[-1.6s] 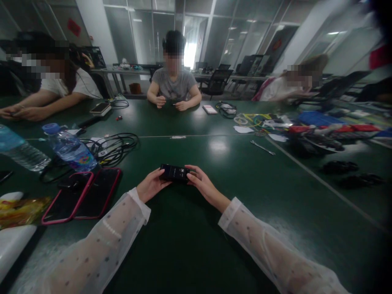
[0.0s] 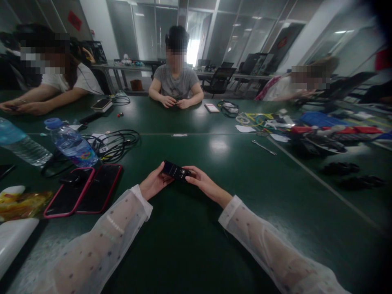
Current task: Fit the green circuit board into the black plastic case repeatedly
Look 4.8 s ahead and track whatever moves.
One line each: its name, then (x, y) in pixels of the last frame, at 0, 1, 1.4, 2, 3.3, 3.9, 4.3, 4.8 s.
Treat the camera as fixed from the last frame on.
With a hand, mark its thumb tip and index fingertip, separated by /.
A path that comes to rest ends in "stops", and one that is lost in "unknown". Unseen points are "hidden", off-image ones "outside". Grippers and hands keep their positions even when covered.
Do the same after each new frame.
black plastic case: (177, 171) (178, 171) (179, 171) (178, 171) (216, 159) (222, 160) (220, 162) (219, 162)
left hand: (165, 163)/(172, 165) (166, 163)/(175, 166) (166, 164)/(175, 167) (166, 165)/(173, 166) (169, 167)/(173, 167) (176, 180)/(172, 169) (173, 178)/(170, 169) (168, 172)/(167, 161)
right hand: (187, 178)/(183, 169) (189, 173)/(185, 168) (192, 172)/(187, 167) (190, 172)/(186, 166) (215, 168)/(223, 159) (221, 166)/(229, 162) (219, 168)/(226, 162) (218, 169)/(225, 161)

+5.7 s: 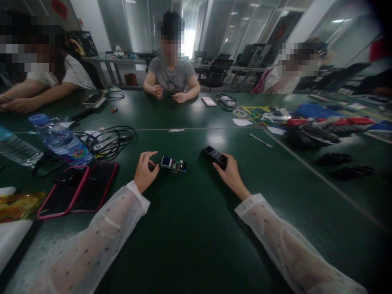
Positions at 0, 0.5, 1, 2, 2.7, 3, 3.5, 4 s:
black plastic case: (215, 157) (198, 154) (176, 161) (172, 168) stops
left hand: (157, 165)/(158, 153) (154, 164)/(159, 156) (153, 165)/(159, 156) (161, 162)/(163, 159) (163, 164)/(165, 161) (162, 163)/(164, 161) (164, 166)/(165, 163) (163, 166)/(165, 164)
right hand: (215, 163)/(221, 154) (200, 165)/(206, 151) (181, 172)/(183, 155) (179, 176)/(178, 162) (185, 164)/(184, 158) (185, 164)/(183, 159) (185, 164)/(185, 160) (185, 165)/(184, 162)

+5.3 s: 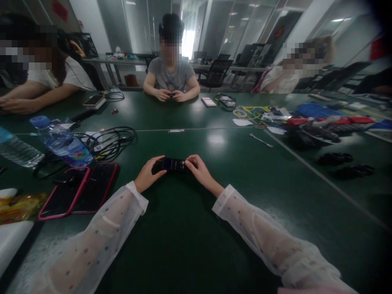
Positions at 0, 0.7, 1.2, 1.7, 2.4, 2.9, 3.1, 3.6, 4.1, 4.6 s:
black plastic case: (173, 164) (174, 164) (174, 164) (174, 164) (179, 160) (202, 147) (202, 150) (198, 151) (197, 151) (215, 153)
left hand: (165, 170)/(164, 156) (165, 170)/(165, 155) (164, 170)/(164, 155) (164, 170)/(165, 155) (164, 170)/(164, 157) (164, 170)/(163, 158) (163, 169)/(161, 161) (163, 170)/(165, 166) stops
right hand: (187, 162)/(187, 161) (187, 161)/(187, 160) (187, 161)/(187, 161) (187, 162)/(186, 160) (182, 170)/(184, 157) (201, 156)/(209, 145) (201, 156)/(208, 148) (199, 159)/(204, 149) (199, 159)/(203, 147) (212, 159)/(222, 153)

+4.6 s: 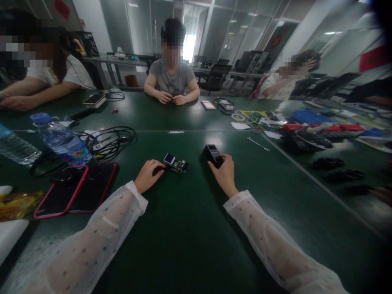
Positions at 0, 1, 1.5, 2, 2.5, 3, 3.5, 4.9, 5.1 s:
black plastic case: (214, 155) (212, 155) (211, 152) (179, 157) (177, 161) (170, 169) stops
left hand: (162, 171)/(165, 167) (162, 171)/(165, 168) (162, 170)/(165, 167) (162, 171)/(165, 169) (161, 169)/(161, 163) (163, 166)/(163, 159) stops
right hand: (211, 161)/(220, 155) (210, 161)/(217, 154) (211, 161)/(215, 152) (184, 168)/(185, 157) (181, 171)/(183, 156) (180, 176)/(177, 164) (180, 172)/(180, 162) stops

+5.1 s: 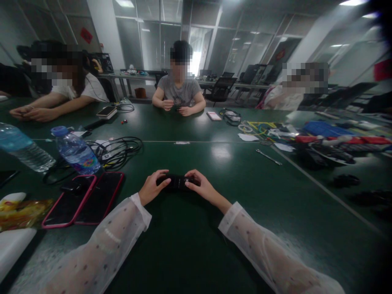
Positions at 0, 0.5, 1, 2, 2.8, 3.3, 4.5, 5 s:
black plastic case: (178, 181) (178, 177) (181, 177) (178, 180) (177, 182) (177, 181) (202, 163) (214, 167)
right hand: (186, 184)/(186, 177) (188, 179)/(187, 175) (185, 187)/(185, 171) (185, 186)/(183, 174) (189, 181)/(187, 176) (189, 179)/(187, 176) (203, 175)/(209, 160) (213, 174)/(219, 163)

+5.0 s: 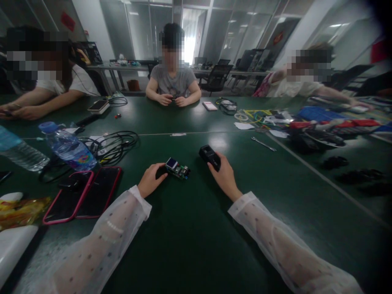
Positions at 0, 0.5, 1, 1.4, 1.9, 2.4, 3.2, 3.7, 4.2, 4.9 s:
black plastic case: (210, 157) (209, 157) (209, 157) (210, 157) (209, 157) (211, 155) (180, 166) (181, 165) (180, 167) (175, 173)
right hand: (210, 163)/(215, 152) (209, 164)/(214, 153) (210, 165)/(215, 153) (209, 165)/(215, 153) (209, 164)/(214, 153) (210, 164)/(215, 152) (185, 176)/(184, 162) (185, 174)/(187, 159) (184, 178)/(185, 164) (186, 173)/(183, 166)

